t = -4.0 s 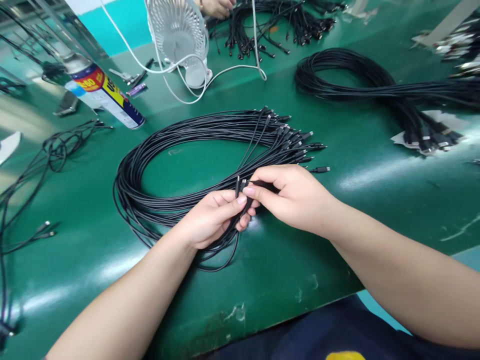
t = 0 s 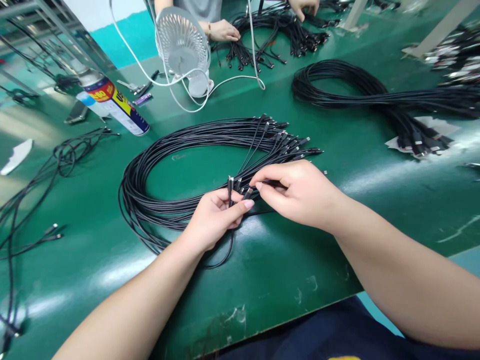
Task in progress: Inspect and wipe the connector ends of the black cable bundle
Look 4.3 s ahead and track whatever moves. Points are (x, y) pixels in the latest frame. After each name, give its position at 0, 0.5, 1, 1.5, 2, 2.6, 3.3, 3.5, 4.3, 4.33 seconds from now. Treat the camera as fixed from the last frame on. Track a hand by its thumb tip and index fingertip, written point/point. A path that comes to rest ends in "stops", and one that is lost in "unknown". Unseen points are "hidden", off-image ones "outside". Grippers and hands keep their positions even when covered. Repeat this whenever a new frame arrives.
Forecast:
small bunch of black cables: (237, 190) (237, 191) (237, 190) (237, 191) (237, 192) (236, 193) (241, 196) (242, 199) (231, 185) (231, 185)
slim black craft knife: (273, 184) (261, 187) (277, 173) (271, 189) (271, 184) (266, 189) (268, 185) (265, 190) hidden hidden
left hand: (259, 202)/(244, 205) (265, 206)/(249, 207) (259, 202)/(244, 205) (263, 208)/(250, 209) (258, 202)/(245, 207) (261, 210)/(252, 204) (265, 219)/(265, 215) (260, 209)/(264, 217) (247, 191)/(252, 192) (247, 191)/(251, 192)
right hand: (259, 187)/(254, 194) (245, 190)/(253, 200) (263, 171)/(253, 170) (254, 193)/(252, 202) (253, 184)/(250, 191) (247, 190)/(256, 198) (245, 192)/(253, 200) (244, 193)/(251, 205) (256, 188)/(246, 192) (256, 188)/(246, 191)

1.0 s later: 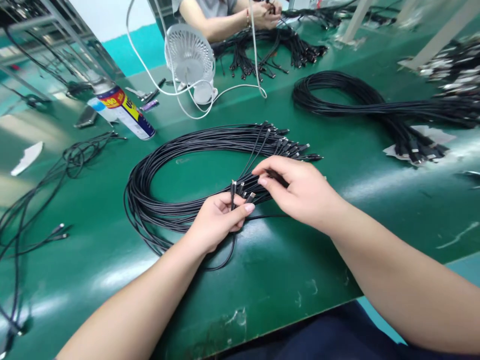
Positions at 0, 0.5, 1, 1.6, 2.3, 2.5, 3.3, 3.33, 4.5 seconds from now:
slim black craft knife: (277, 178) (271, 194) (271, 189) (267, 194) (269, 190) (266, 195) hidden hidden (321, 200)
left hand: (260, 205)/(246, 209) (264, 212)/(251, 213) (259, 206)/(246, 210) (262, 213)/(253, 208) (266, 223)/(266, 218) (261, 212)/(264, 220) (248, 194)/(253, 196) (248, 195)/(253, 196) (251, 198)/(250, 211)
right hand: (264, 176)/(255, 175) (255, 196)/(253, 206) (255, 188)/(252, 194) (249, 193)/(257, 201) (246, 195)/(255, 203) (246, 197)/(252, 209) (258, 192)/(247, 196) stops

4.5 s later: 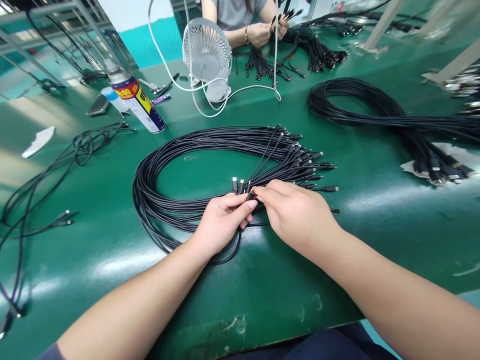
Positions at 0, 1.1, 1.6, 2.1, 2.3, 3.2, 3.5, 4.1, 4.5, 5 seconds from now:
small bunch of black cables: (243, 191) (245, 192) (245, 193) (245, 192) (245, 192) (249, 193) (247, 194) (252, 194) (253, 196) (247, 193)
slim black craft knife: (335, 211) (339, 215) (339, 218) (344, 218) (344, 219) (279, 191) (307, 168) (291, 186) (279, 195) (309, 205)
left hand: (260, 202)/(258, 215) (262, 204)/(262, 208) (259, 205)/(259, 218) (260, 204)/(264, 208) (262, 204)/(265, 206) (267, 209)/(260, 219) (267, 206)/(260, 214) (258, 199)/(261, 214) (262, 205)/(263, 216) (255, 198)/(262, 208)
right hand: (269, 196)/(255, 196) (271, 197)/(258, 196) (270, 200)/(261, 201) (273, 201)/(259, 196) (272, 201)/(259, 196) (258, 191)/(258, 203) (278, 170)/(284, 182) (264, 195)/(259, 188) (255, 193)/(263, 208) (269, 198)/(260, 203)

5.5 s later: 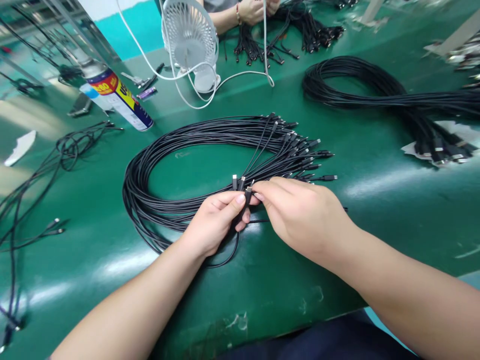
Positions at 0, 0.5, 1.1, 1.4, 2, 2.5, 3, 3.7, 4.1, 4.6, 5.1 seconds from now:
slim black craft knife: (345, 209) (345, 206) (353, 205) (356, 203) (352, 205) (351, 205) (350, 205) (298, 166) (312, 158) (290, 176) (331, 143)
left hand: (252, 195)/(260, 203) (254, 195)/(256, 210) (255, 196)/(252, 214) (255, 197)/(260, 204) (254, 196)/(260, 204) (254, 196)/(261, 204) (253, 196)/(260, 204) (263, 205)/(263, 213) (265, 207)/(252, 207) (262, 204)/(250, 203) (265, 208)/(250, 208)
right hand: (269, 196)/(254, 193) (269, 195)/(256, 194) (272, 195)/(257, 191) (272, 196)/(257, 191) (270, 197)/(257, 192) (270, 196)/(255, 191) (270, 192)/(255, 191) (271, 164)/(277, 178) (280, 145)/(281, 154) (259, 172)/(267, 187) (291, 138)/(301, 161)

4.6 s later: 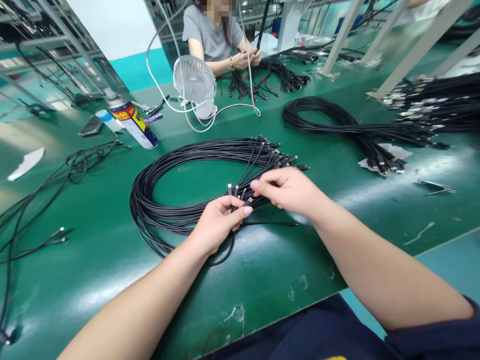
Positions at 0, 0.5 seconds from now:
slim black craft knife: (275, 184) (297, 158)
right hand: (250, 181)/(257, 194) (271, 155)/(280, 171)

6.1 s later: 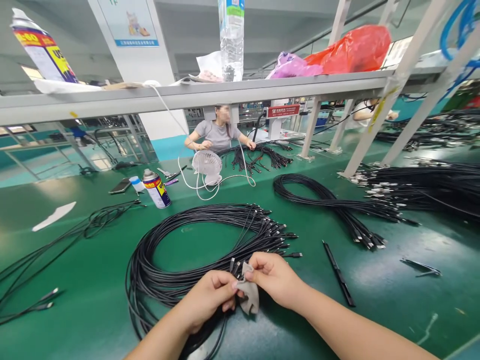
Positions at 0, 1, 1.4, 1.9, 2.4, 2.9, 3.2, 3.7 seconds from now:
small grey wiping cloth: (248, 294) (241, 289) (249, 297) (250, 286) (254, 288) (251, 275) (251, 290) (244, 284)
left hand: (244, 281)/(241, 300) (250, 293)/(246, 308) (242, 287)/(243, 310) (242, 286)/(239, 312) (245, 286)/(245, 311) (245, 284)/(246, 308) (246, 280)/(244, 307) (247, 290)/(243, 307)
right hand: (241, 270)/(252, 276) (243, 283)/(232, 277) (246, 285)/(236, 290) (244, 300)/(228, 266) (241, 291)/(242, 278) (255, 268)/(245, 283) (246, 277)/(242, 277) (242, 284)/(248, 290)

